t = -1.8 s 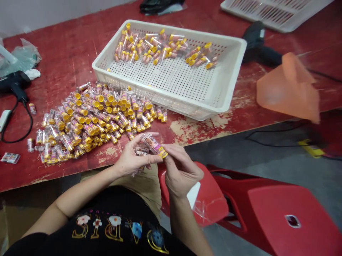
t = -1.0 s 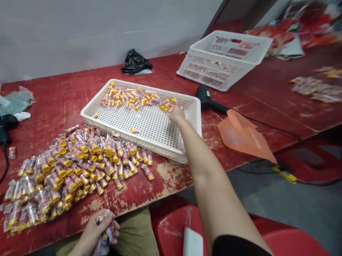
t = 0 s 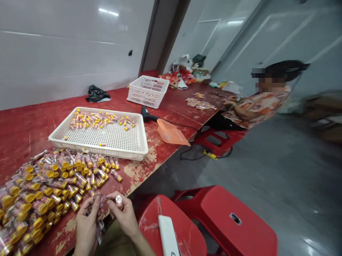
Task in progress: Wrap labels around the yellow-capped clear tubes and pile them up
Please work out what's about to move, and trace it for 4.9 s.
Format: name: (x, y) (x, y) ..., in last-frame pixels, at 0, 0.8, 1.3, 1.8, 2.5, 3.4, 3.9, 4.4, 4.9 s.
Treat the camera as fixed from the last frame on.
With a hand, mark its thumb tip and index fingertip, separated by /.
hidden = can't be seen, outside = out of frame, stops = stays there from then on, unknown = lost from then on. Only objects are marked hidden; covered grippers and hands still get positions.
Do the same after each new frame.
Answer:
bunch of printed label sleeves: (98, 222) (103, 205) (96, 214) (95, 224) (100, 221) (105, 239) (87, 237) (97, 211) (89, 221)
yellow-capped clear tube: (119, 202) (137, 199) (123, 201) (107, 193) (116, 201) (126, 173) stops
yellow-capped clear tube: (127, 129) (127, 129) (127, 129) (127, 129) (127, 129) (127, 129) (126, 133) (93, 200) hidden
left hand: (103, 198)/(98, 198) (99, 182)/(99, 189) (102, 188)/(102, 194) (108, 192)/(103, 184) (114, 209)/(110, 184) (109, 211)/(107, 201) (97, 208)/(98, 215) (98, 189)/(100, 190) (89, 193)/(90, 202)
right hand: (106, 200)/(105, 203) (125, 207)/(125, 193) (123, 209)/(121, 195) (116, 209)/(113, 192) (119, 207)/(119, 200) (129, 177)/(129, 174) (125, 126)/(125, 128) (104, 200)/(108, 196) unknown

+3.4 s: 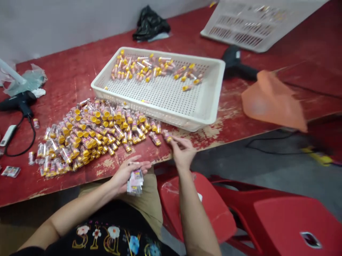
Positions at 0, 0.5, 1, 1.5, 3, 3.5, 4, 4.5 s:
bunch of printed label sleeves: (135, 182) (122, 176) (133, 161) (125, 167) (137, 171) (137, 170) (136, 171) (143, 165)
yellow-capped clear tube: (188, 87) (190, 82) (148, 156) hidden (155, 171) (141, 166) (138, 166) (149, 160)
left hand: (143, 164)/(141, 156) (134, 159)/(132, 164) (138, 143)/(137, 145) (129, 145)/(127, 152) (140, 144)/(140, 151) (143, 144)/(143, 151) (149, 151)/(147, 151) (160, 159)/(154, 141)
right hand: (172, 142)/(173, 138) (190, 71)/(186, 78) (142, 156)/(145, 152) unknown

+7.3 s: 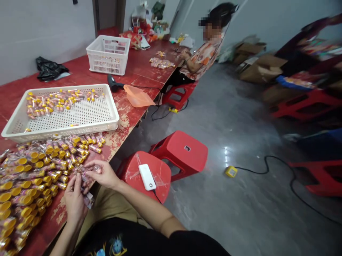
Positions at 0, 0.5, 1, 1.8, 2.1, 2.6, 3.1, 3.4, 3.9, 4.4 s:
bunch of printed label sleeves: (87, 193) (81, 195) (82, 181) (87, 188) (87, 185) (89, 187) (92, 182) (94, 184) (95, 190) (81, 202)
yellow-capped clear tube: (95, 169) (91, 169) (86, 170) (76, 172) (71, 169) (75, 169) (79, 166) (81, 166) (90, 146) hidden
left hand: (83, 174)/(81, 176) (78, 169)/(75, 172) (77, 161)/(79, 167) (80, 162)/(85, 163) (86, 162)/(86, 157) (91, 163)/(88, 155) (92, 161)/(89, 155) (94, 161)/(91, 154) (91, 170)/(90, 167) (82, 181)/(84, 182)

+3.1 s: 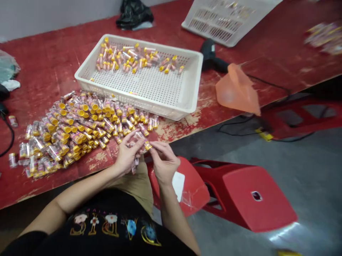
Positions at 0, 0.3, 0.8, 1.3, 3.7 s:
bunch of printed label sleeves: (135, 158) (135, 160) (129, 163) (115, 165) hidden
yellow-capped clear tube: (143, 141) (145, 143) (153, 122) hidden hidden
left hand: (149, 139)/(141, 129) (150, 140)/(143, 129) (134, 144)/(132, 140) (123, 149)/(122, 150) (112, 92)/(118, 93)
right hand: (151, 147)/(150, 143) (152, 148)/(152, 143) (157, 127)/(154, 124) (133, 89)/(129, 88) unknown

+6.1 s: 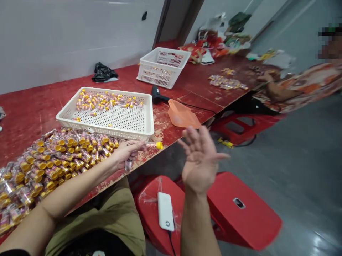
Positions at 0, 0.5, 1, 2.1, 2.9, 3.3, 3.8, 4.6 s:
bunch of printed label sleeves: (129, 161) (119, 180) (110, 196) (93, 182) (86, 192) (86, 194) (86, 195) (91, 196)
yellow-capped clear tube: (154, 145) (137, 146) (160, 127) (114, 163) (113, 176) (121, 174) (115, 178) (111, 176)
left hand: (150, 142)/(146, 147) (139, 140)/(136, 145) (120, 176)/(121, 176) (91, 158)/(95, 157) (85, 171)/(90, 179) (85, 170)/(90, 181) (87, 169)/(92, 176) (99, 177)/(99, 166)
right hand: (201, 150)/(184, 125) (140, 147)/(138, 142) (155, 124)/(157, 122) (91, 169)/(97, 168) (92, 174)/(98, 181) (106, 173)/(109, 167) (110, 186)/(106, 176) (106, 184)/(103, 178)

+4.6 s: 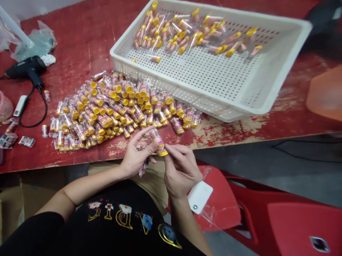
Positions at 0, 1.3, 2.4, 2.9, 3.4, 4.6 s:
bunch of printed label sleeves: (143, 158) (132, 168) (168, 148) (162, 149) (167, 152) (157, 152)
yellow-capped clear tube: (155, 59) (154, 56) (194, 147) (200, 150) (186, 142) (174, 139)
left hand: (164, 145)/(156, 129) (145, 154)/(142, 158) (186, 125)/(174, 128) (178, 116)/(166, 125) (201, 132)/(179, 127) (184, 142)/(174, 124)
right hand: (164, 153)/(166, 146) (152, 52)/(153, 49) (178, 136)/(182, 132) (191, 155)/(209, 140) (195, 156)/(203, 136) (182, 149)/(186, 146)

